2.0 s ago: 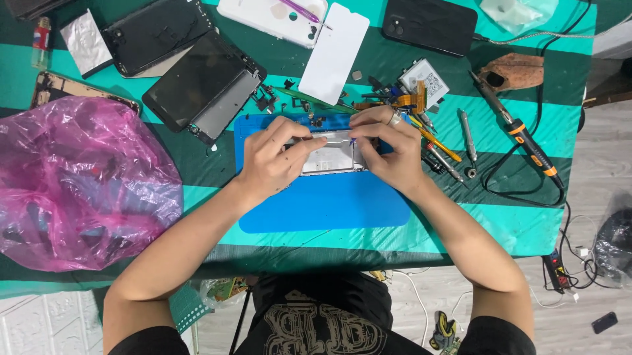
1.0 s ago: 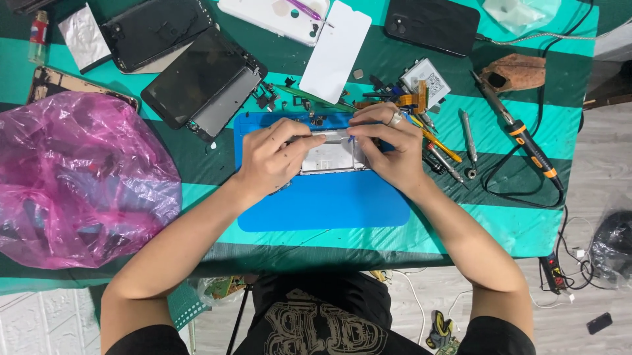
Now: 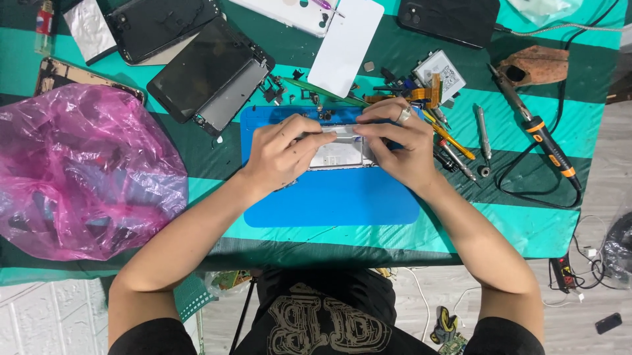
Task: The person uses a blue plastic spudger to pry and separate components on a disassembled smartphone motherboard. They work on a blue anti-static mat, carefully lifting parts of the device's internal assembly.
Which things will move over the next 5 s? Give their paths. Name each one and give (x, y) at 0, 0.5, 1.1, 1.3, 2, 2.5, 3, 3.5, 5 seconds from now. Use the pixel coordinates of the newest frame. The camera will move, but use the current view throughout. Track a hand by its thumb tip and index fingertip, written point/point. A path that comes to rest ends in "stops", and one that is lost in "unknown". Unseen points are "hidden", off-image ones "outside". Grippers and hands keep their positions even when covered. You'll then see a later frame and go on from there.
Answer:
blue plastic spudger: (357, 137) (363, 135) (366, 135) (364, 137) (364, 139) (375, 133) (372, 140) (368, 141) (560, 285)
left hand: (318, 129)/(334, 138) (317, 128)/(332, 135) (313, 128)/(327, 136) (315, 128)/(329, 135) (318, 130)/(322, 137) (315, 132)/(317, 132) (315, 131)/(323, 140) (324, 128)/(331, 141) (313, 135)/(315, 132)
right hand: (364, 126)/(353, 130) (368, 123)/(357, 127) (372, 123)/(363, 128) (367, 124)/(359, 130) (370, 129)/(361, 134) (378, 123)/(372, 127) (373, 130)/(367, 136) (373, 132)/(361, 139) (564, 283)/(561, 277)

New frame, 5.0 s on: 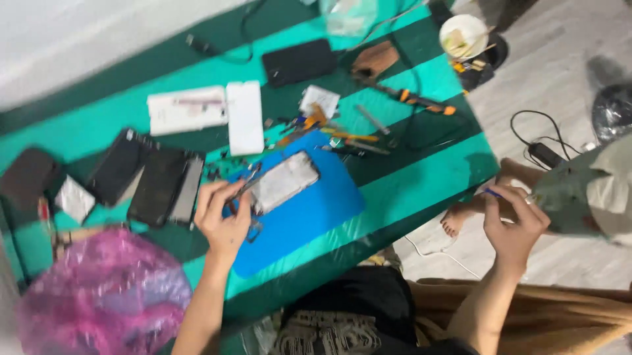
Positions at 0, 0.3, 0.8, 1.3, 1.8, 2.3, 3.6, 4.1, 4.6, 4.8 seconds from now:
blue plastic spudger: (492, 193) (437, 192) (446, 199) (459, 197) (356, 164) (278, 181) hidden hidden hidden hidden
left hand: (243, 187)/(243, 184) (241, 183)/(244, 179) (250, 188)/(249, 178) (246, 183)/(242, 181) (244, 181)/(245, 181) (249, 184)/(248, 179) (251, 184)/(248, 178) (251, 183)/(249, 177) (251, 183)/(250, 177) (252, 183)/(247, 171)
right hand: (494, 190)/(488, 187) (441, 192)/(432, 191) (446, 196)/(440, 193) (450, 193)/(459, 186) (358, 164)/(351, 164) (280, 177)/(282, 179) (280, 179)/(282, 181) (278, 180)/(283, 184) (275, 182)/(278, 184) (280, 170)/(281, 168)

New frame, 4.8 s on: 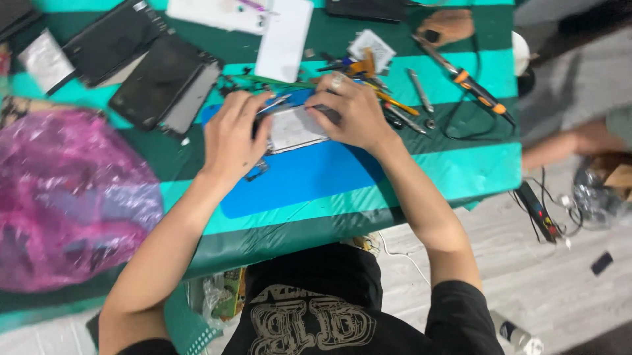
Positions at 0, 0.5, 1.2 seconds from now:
metal tweezers: (274, 104) (271, 110) (274, 139)
left hand: (270, 114)/(271, 96) (270, 116)/(273, 103) (295, 131)/(296, 126)
right hand: (307, 109)/(308, 107) (318, 110)/(322, 108) (310, 119)/(329, 111)

